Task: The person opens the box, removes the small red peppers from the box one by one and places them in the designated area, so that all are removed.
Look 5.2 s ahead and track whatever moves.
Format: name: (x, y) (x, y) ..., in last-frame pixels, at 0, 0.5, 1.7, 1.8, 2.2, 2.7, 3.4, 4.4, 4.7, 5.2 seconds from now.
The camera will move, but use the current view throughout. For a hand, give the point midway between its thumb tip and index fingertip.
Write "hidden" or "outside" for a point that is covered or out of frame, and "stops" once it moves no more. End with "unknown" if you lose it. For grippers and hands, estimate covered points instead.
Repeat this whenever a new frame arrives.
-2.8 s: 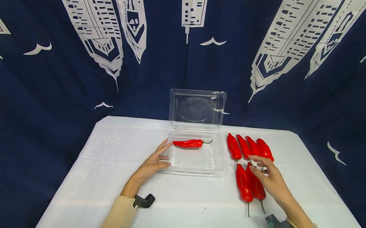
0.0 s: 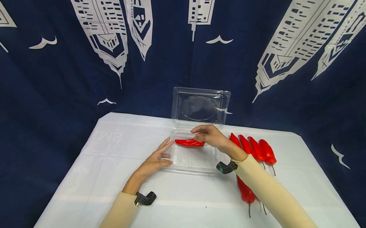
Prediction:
red pepper: (191, 144) (190, 143) (190, 148) (189, 148) (190, 148) (191, 150) (191, 146) (202, 143) (209, 144) (217, 145)
right hand: (197, 136) (192, 139) (192, 147) (192, 147) (192, 150) (192, 151) (191, 147) (203, 144) (210, 145) (218, 146)

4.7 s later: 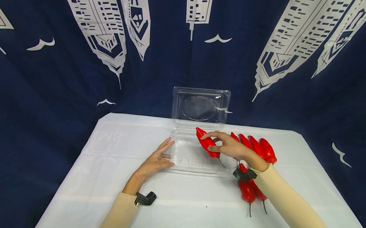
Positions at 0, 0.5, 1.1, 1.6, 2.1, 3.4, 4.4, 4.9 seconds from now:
red pepper: (208, 144) (217, 145) (233, 152) (247, 159) (257, 165) (273, 174) (272, 181) (271, 182)
right hand: (210, 145) (218, 146) (235, 153) (248, 159) (257, 162) (272, 170) (272, 179) (272, 181)

